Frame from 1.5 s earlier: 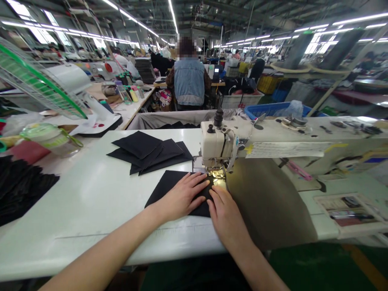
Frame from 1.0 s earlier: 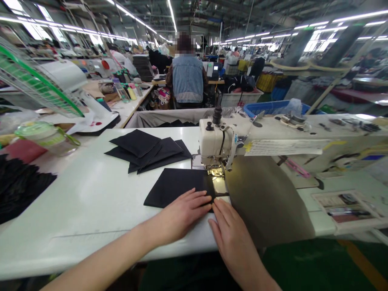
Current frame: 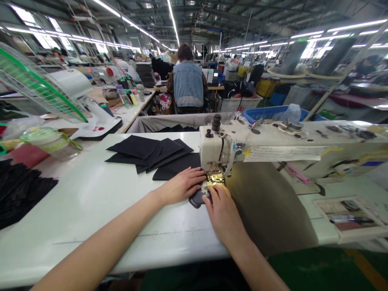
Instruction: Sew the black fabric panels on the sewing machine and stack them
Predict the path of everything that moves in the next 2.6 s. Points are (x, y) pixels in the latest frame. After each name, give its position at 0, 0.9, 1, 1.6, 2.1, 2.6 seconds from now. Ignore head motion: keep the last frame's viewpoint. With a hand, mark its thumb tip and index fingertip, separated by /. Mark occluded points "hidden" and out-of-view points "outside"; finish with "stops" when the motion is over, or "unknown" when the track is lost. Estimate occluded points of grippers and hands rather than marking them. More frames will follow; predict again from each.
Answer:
black fabric panel: (180, 167) (170, 172) (175, 162) (183, 202) (184, 200) (184, 197)
left hand: (201, 187)/(209, 180) (180, 171)/(185, 168) (170, 160)/(175, 154) (185, 211)/(185, 206) (203, 206)/(210, 188) (202, 203)/(209, 186)
right hand: (205, 197)/(206, 188) (208, 213)/(209, 201) (208, 213)/(208, 201) (201, 212)/(199, 200) (207, 211)/(205, 200) (206, 209)/(205, 198)

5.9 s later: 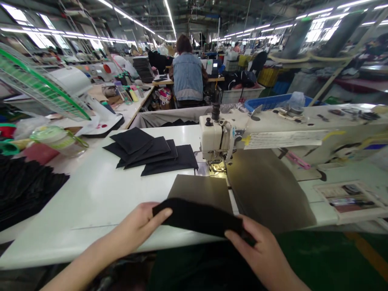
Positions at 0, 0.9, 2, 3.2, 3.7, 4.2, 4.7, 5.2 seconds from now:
black fabric panel: (199, 206) (197, 202) (193, 205) (183, 187) (185, 185) (183, 179) (182, 160) (181, 159)
right hand: (228, 229)/(225, 229) (224, 195)/(217, 192) (219, 198)/(216, 195) (212, 189)/(207, 181) (213, 188)/(207, 180) (216, 207)/(212, 195) (209, 185)/(208, 177) (211, 191)/(209, 181)

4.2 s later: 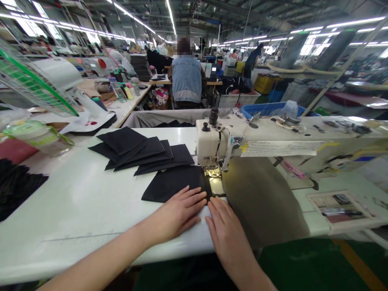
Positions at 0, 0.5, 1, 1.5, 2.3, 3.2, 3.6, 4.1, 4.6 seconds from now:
black fabric panel: (176, 185) (176, 164) (175, 163) (172, 167) (185, 201) (178, 194) (178, 192) (178, 192) (178, 183)
left hand: (199, 218)/(211, 204) (198, 187)/(206, 178) (197, 182)/(204, 175) (183, 179)/(188, 167) (170, 208)/(185, 191) (199, 200)/(206, 183) (198, 198)/(206, 182) (200, 230)/(215, 217) (199, 215)/(212, 204)
right hand: (209, 216)/(206, 202) (203, 191)/(202, 183) (205, 198)/(203, 188) (207, 212)/(206, 200) (207, 206)/(201, 196) (202, 202)/(200, 190) (201, 202)/(200, 189) (248, 252)/(248, 233) (269, 252)/(256, 244)

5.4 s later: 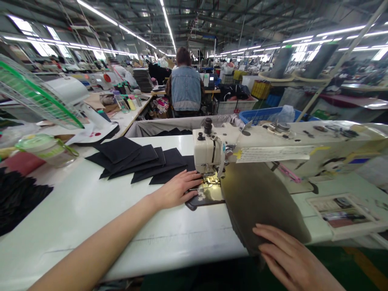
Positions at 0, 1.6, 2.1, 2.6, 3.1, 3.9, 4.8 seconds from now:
black fabric panel: (264, 204) (185, 217) (181, 214) (180, 216) (179, 216) (178, 221) (175, 202)
left hand: (198, 193)/(206, 184) (162, 231)/(158, 234) (159, 208)/(150, 218) (161, 208)/(151, 217) (161, 206)/(153, 214) (154, 208)/(165, 194) (199, 207)/(206, 191)
right hand: (268, 253)/(260, 253) (219, 230)/(216, 229) (208, 215)/(203, 212) (207, 214)/(201, 212) (206, 213)/(201, 210) (206, 216)/(197, 210) (209, 205)/(201, 195)

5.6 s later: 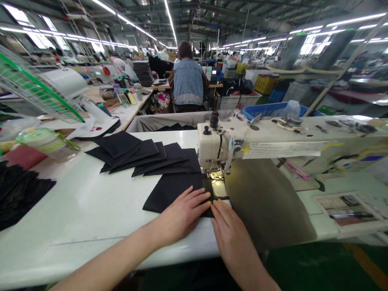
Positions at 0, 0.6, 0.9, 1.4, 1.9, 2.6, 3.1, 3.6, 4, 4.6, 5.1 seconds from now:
black fabric panel: (178, 194) (179, 175) (178, 166) (176, 166) (169, 170) (172, 203) (170, 184) (191, 206) (182, 208) (183, 197) (182, 196)
left hand: (199, 214)/(214, 203) (202, 198)/(210, 189) (201, 185)/(208, 178) (200, 183)/(206, 176) (181, 183)/(188, 177) (197, 219)/(200, 194) (150, 176)/(146, 158) (173, 219)/(187, 196) (188, 208)/(189, 192) (200, 202)/(207, 184) (199, 202)/(208, 187)
right hand: (215, 218)/(208, 204) (210, 196)/(205, 189) (209, 195)/(205, 188) (210, 200)/(207, 190) (211, 212)/(209, 199) (215, 215)/(202, 204) (223, 209)/(216, 198) (176, 214)/(174, 191) (208, 216)/(205, 200) (206, 209)/(206, 195) (206, 210)/(206, 194)

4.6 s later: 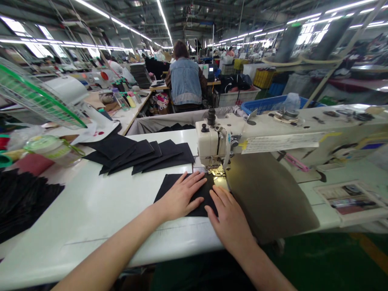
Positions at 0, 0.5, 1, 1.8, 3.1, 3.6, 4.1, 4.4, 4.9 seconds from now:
black fabric panel: (185, 194) (184, 192) (184, 191) (181, 169) (174, 164) stops
black fabric panel: (269, 194) (269, 194) (269, 194) (270, 194) hidden (244, 202) (195, 216) (188, 202) (189, 207)
left hand: (202, 198)/(209, 181) (201, 198)/(209, 184) (208, 224)/(220, 212) (203, 192)/(211, 183) (202, 181)/(207, 172) (218, 237)/(232, 219) (166, 235)/(159, 251) (171, 195)/(168, 202) (170, 197)/(166, 205)
right hand: (209, 205)/(208, 192) (208, 206)/(208, 191) (274, 244)/(263, 231) (278, 233)/(269, 231) unknown

